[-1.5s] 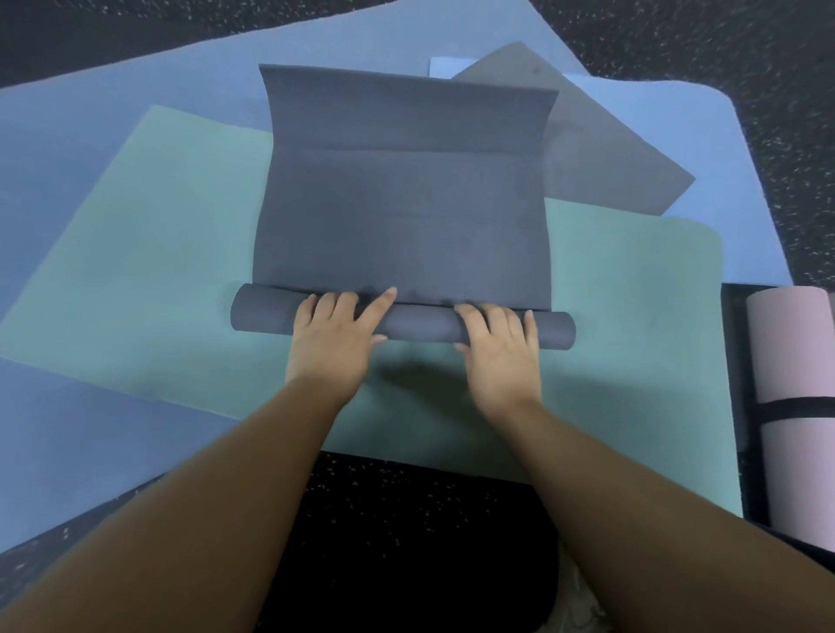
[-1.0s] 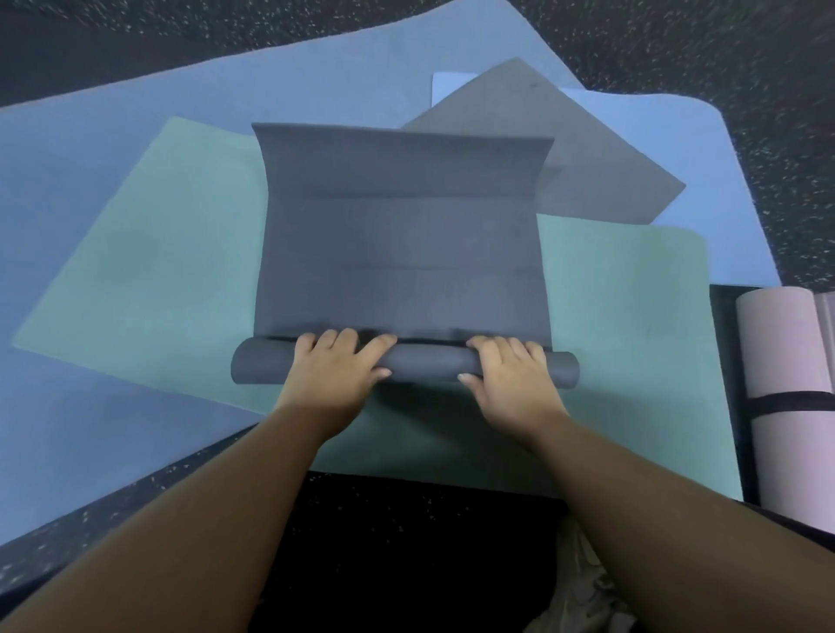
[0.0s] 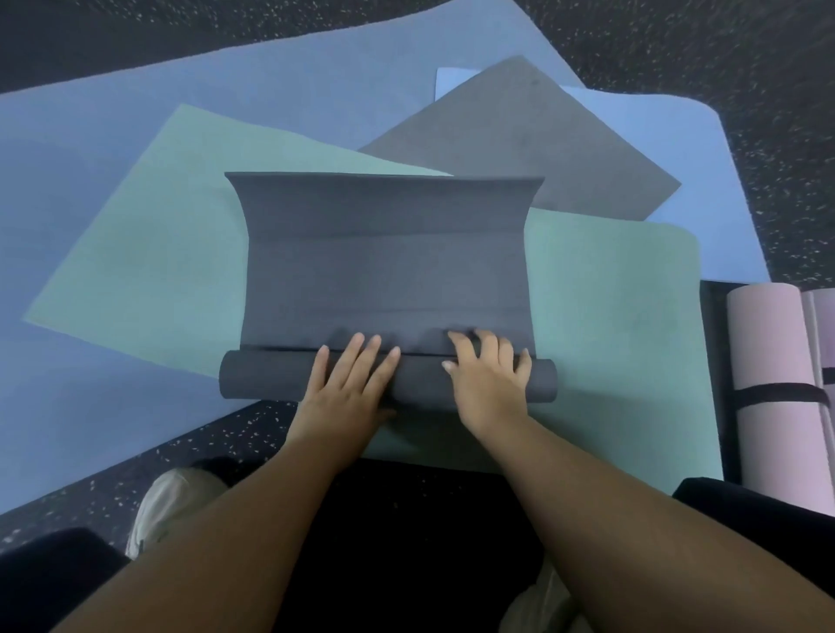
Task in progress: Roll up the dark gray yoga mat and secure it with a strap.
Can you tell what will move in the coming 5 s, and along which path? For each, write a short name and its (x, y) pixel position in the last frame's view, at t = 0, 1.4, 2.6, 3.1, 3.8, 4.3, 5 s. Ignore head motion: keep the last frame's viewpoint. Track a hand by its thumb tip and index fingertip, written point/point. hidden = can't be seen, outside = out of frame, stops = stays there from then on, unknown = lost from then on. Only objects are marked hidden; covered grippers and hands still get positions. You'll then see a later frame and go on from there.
dark gray yoga mat: (388, 307) (389, 269) (383, 371) (386, 362) (393, 340) (394, 326) (391, 323)
left hand: (384, 414)/(381, 354) (396, 351)/(390, 280) (386, 415)/(404, 363) (383, 423)/(386, 362) (404, 356)/(391, 302) (405, 307)/(373, 245) (399, 351)/(392, 283)
right hand: (447, 371)/(458, 342) (418, 337)/(430, 269) (417, 410)/(437, 392) (416, 364)/(433, 324) (436, 396)/(447, 342) (417, 364)/(446, 284) (418, 338)/(440, 275)

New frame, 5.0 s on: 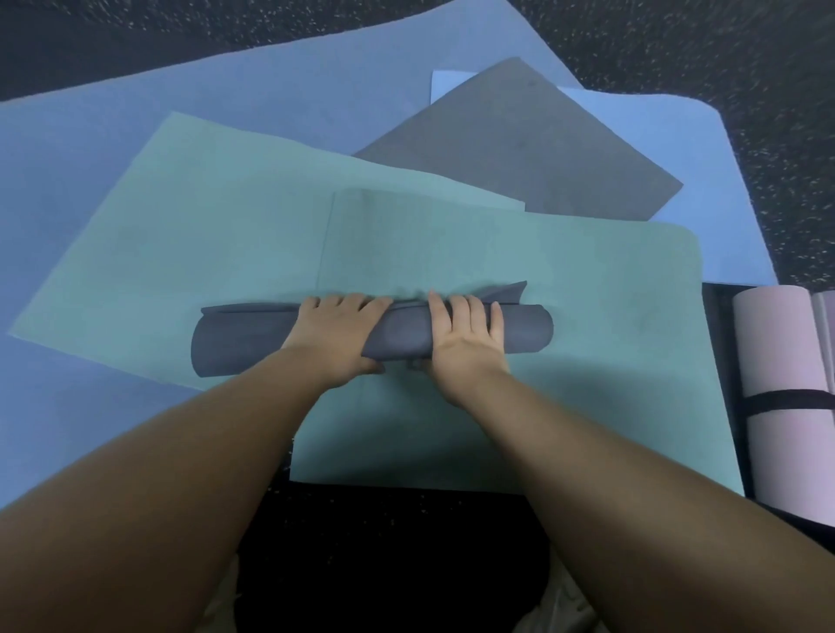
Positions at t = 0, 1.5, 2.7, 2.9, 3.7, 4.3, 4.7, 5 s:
dark gray yoga mat: (386, 333) (438, 362) outside outside outside outside (459, 505) (476, 427)
left hand: (395, 361)/(387, 292) (434, 410)/(411, 303) (479, 625)/(374, 383) (495, 623)/(371, 395) (536, 525)/(377, 280) (470, 486)/(395, 291) (475, 472)/(472, 348) (455, 441)/(409, 304)
right hand: (415, 347)/(437, 282) (540, 403)/(619, 187) outside/(333, 358) unknown

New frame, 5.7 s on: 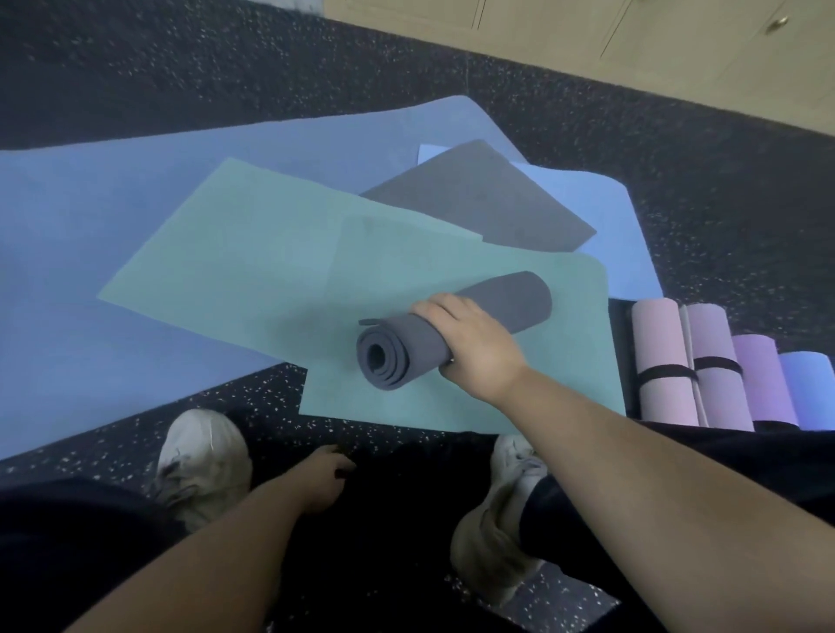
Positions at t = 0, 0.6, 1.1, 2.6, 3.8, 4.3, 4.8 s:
dark gray yoga mat: (444, 333) (417, 267) (438, 97) (377, 216) (411, 207) (419, 241) (406, 164)
black elastic strap: (344, 472) (341, 292) outside (348, 4) (420, 21) (376, 35) (400, 50)
left hand: (343, 474)/(355, 456) (331, 307)/(331, 282) outside (382, 107)/outside (338, 9)/outside (402, 113)/outside (419, 95)/outside
right hand: (450, 356)/(413, 308) (417, 309)/(420, 225) (393, 113)/outside (378, 253)/(309, 112) (349, 172)/(429, 81) (328, 159)/(396, 43) (330, 190)/(417, 19)

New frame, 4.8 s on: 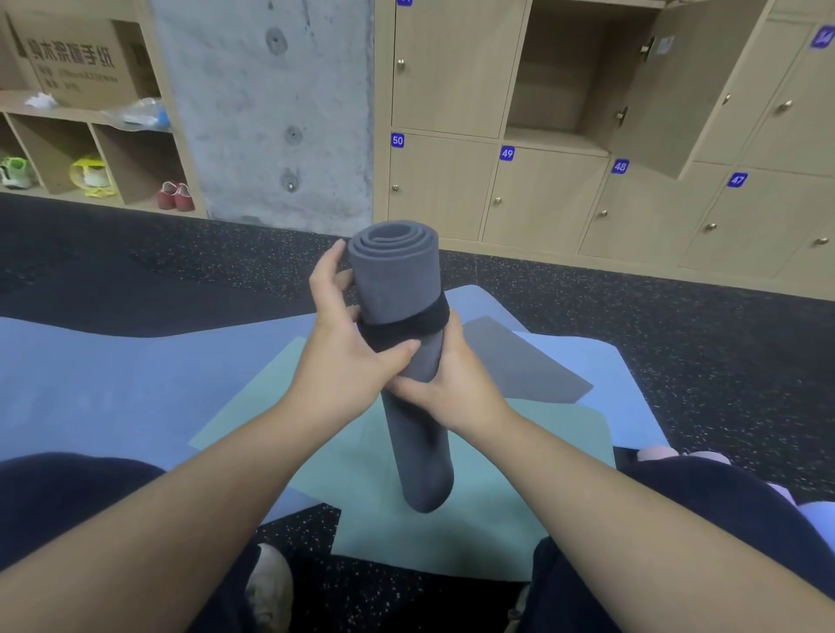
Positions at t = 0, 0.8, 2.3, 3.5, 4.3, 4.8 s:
dark gray yoga mat: (411, 365) (412, 368) (431, 230) (736, 463) (808, 566) (793, 568)
black elastic strap: (406, 328) (390, 306) (449, 252) (754, 444) (812, 535) (800, 542)
left hand: (415, 340)/(346, 240) (380, 326)/(369, 296) (446, 271)/(409, 218) (777, 452)/(805, 387) (830, 493)/(810, 443) (806, 489)/(794, 433)
right hand: (375, 379)/(416, 307) (393, 394)/(432, 338) (402, 353)/(479, 264) (747, 529)/(831, 498) (817, 615)/outside (796, 608)/outside

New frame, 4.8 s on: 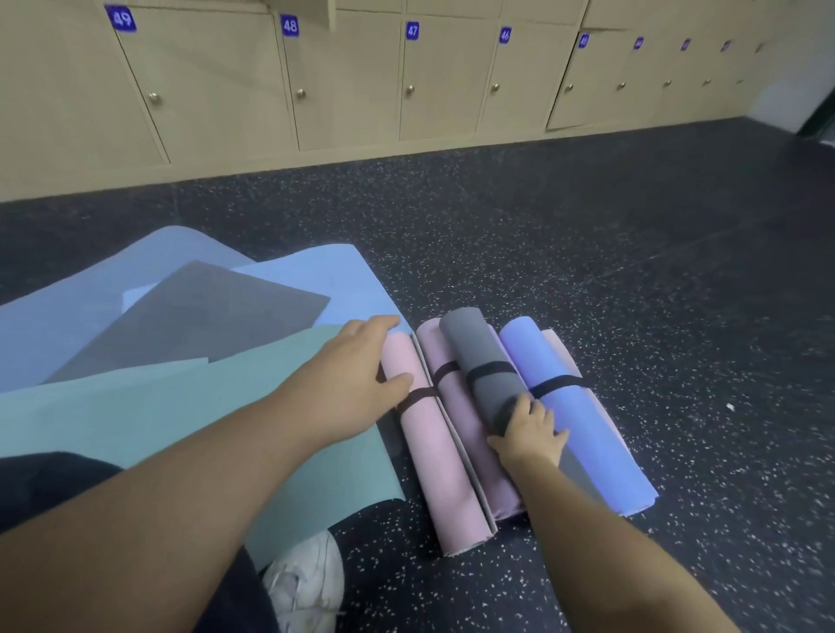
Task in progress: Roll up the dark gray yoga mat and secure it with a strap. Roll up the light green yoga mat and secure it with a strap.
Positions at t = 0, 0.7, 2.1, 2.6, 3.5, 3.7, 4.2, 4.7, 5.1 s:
dark gray yoga mat: (497, 389) (498, 368) stops
light green yoga mat: (300, 476) (300, 476) (300, 476) (300, 476) (149, 486) (155, 451) outside outside outside
left hand: (411, 368)/(403, 307) (197, 337)/(173, 255) outside outside outside/(32, 626) (13, 595)/(13, 568) outside outside outside
right hand: (488, 433)/(523, 395) (330, 397)/(387, 313) (80, 557)/(97, 463) (95, 555)/(115, 470) (75, 549)/(94, 465) (66, 539)/(28, 471) outside outside outside

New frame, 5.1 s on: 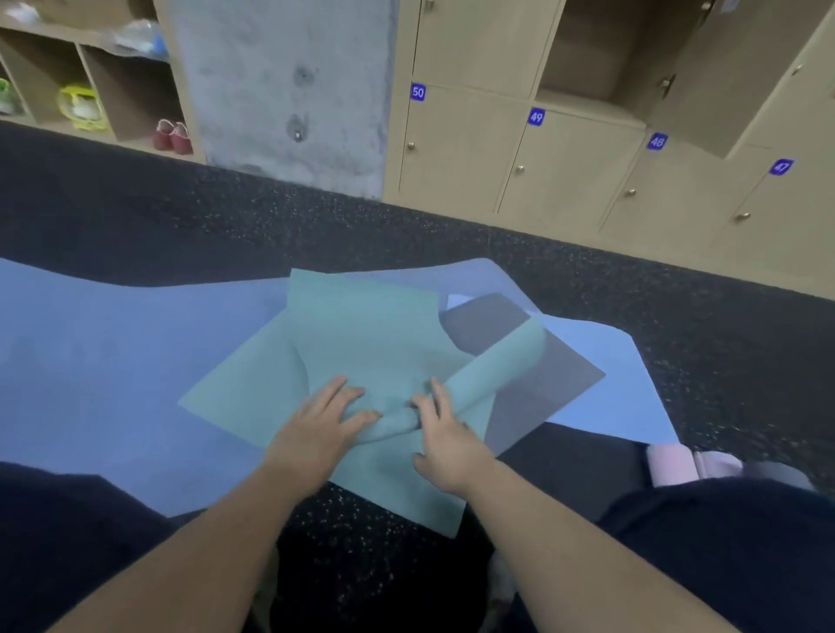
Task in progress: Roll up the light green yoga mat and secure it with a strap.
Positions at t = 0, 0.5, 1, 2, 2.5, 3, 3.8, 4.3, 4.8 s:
light green yoga mat: (385, 359) (380, 382) (381, 387) (377, 382) (377, 383) (379, 380) (378, 374) (378, 370) (379, 365)
left hand: (322, 466)/(368, 420) (264, 507)/(318, 472) (276, 489)/(293, 457) (340, 506)/(349, 488) (333, 534)/(337, 506) (333, 523)/(344, 489) (359, 496)/(350, 474) (358, 450)/(352, 444) (359, 481)/(372, 445)
right hand: (420, 451)/(412, 401) (452, 469)/(448, 453) (425, 496)/(419, 492) (418, 490)/(410, 481) (408, 491)/(412, 498) (407, 497)/(415, 500) (402, 468)/(418, 462) (394, 493)/(408, 458) (392, 466)/(405, 425)

